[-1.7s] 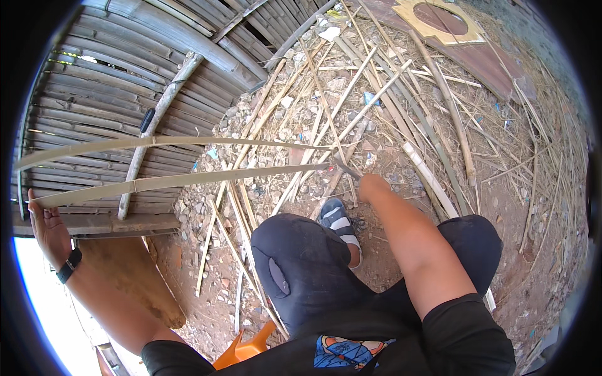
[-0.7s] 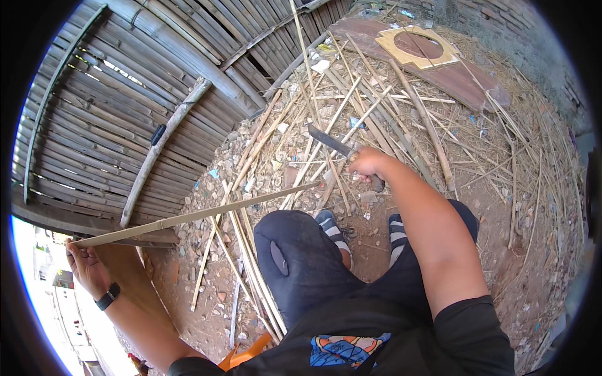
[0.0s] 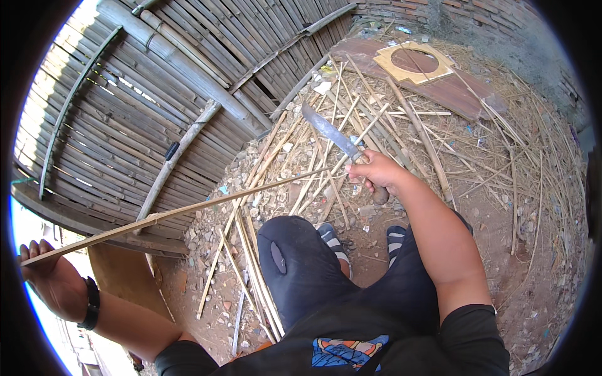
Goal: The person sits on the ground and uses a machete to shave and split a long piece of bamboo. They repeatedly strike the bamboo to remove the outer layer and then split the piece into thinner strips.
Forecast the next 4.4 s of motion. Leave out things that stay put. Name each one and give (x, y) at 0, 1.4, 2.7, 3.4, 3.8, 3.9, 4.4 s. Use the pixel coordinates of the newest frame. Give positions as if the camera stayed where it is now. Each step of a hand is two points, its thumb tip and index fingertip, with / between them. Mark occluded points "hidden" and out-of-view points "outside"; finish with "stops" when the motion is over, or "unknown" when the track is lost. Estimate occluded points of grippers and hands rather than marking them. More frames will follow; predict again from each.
machete: (340, 141) (419, 117) (328, 185) (312, 168) (364, 118) (362, 119) (354, 119)
wide flat bamboo strip: (183, 210) (318, 175) (317, 167) (318, 174) (313, 181) (313, 178) (311, 176)
right hand: (348, 170)/(355, 162) (391, 122)/(395, 124) (372, 178)/(370, 164) (363, 181)/(363, 170) (393, 150)/(396, 141) (394, 152)/(397, 141) (390, 154)/(391, 146)

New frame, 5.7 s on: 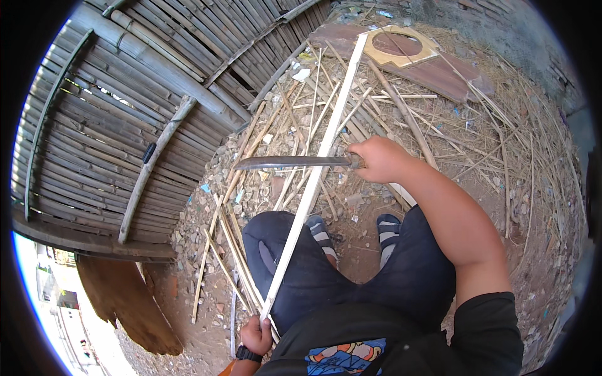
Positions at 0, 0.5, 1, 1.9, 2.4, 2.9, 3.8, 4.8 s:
machete: (305, 162) (338, 106) (362, 98) (334, 156) (394, 73) (324, 151) (326, 141) (362, 80)
wide flat bamboo strip: (316, 173) (319, 181) (320, 187) (321, 188) (305, 179) (302, 177) (308, 179) (293, 175)
left hand: (265, 320)/(264, 325) (262, 320)/(257, 325) (259, 319)/(256, 325) (255, 328)/(251, 335) (251, 328)/(250, 326) (256, 328)/(256, 335) (245, 318)/(248, 335) (247, 328)/(263, 336)
right hand: (362, 174)/(355, 159) (381, 140)/(378, 124) (394, 127)/(397, 112) (385, 135)/(382, 124) (410, 115)/(419, 104) (379, 143)/(378, 130) (380, 139)/(378, 126) (390, 121)/(397, 105)

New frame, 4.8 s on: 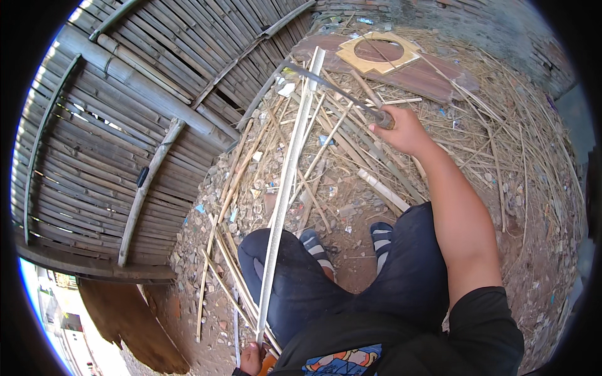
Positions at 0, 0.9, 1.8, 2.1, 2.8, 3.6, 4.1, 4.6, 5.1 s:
machete: (342, 93) (312, 136) (296, 187) (300, 132) (340, 101) (287, 197) (296, 148) (292, 193) (305, 194)
wide flat bamboo strip: (284, 191) (296, 200) (297, 197) (292, 194) (302, 192) (297, 164) (299, 157) (307, 170) (296, 194)
left hand: (250, 343)/(267, 350) (252, 342)/(261, 347) (246, 334)/(256, 349) (246, 333)/(255, 351) (250, 332)/(252, 337) (254, 304)/(257, 314) (260, 299)/(259, 307) (254, 317)/(260, 331) (264, 334)/(270, 345)
right hand: (373, 131)/(379, 115) (357, 163)/(355, 147) (346, 176)/(344, 166) (346, 160)/(347, 149) (365, 137)/(372, 120) (353, 179)/(341, 167) (354, 158)/(351, 147) (359, 179)/(348, 167) (360, 192)/(350, 179)

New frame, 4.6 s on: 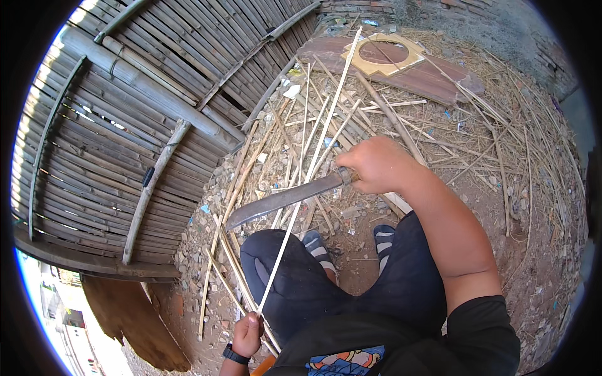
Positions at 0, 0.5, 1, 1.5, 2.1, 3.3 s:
machete: (293, 196) (307, 196) (330, 129) (321, 135) (330, 108) (360, 113)
wide flat bamboo strip: (309, 172) (299, 196) (312, 204) (313, 198) (311, 201) (317, 219)
left hand: (254, 316)/(260, 330) (264, 334)/(270, 345) (270, 329)/(270, 337) (267, 330)/(269, 339) (252, 324)/(258, 341) (258, 340)/(256, 346)
right hand: (360, 182)/(349, 170) (361, 195)/(351, 181) (362, 164)/(363, 144) (366, 158)/(363, 150) (364, 154)/(368, 145) (390, 147)/(389, 135)

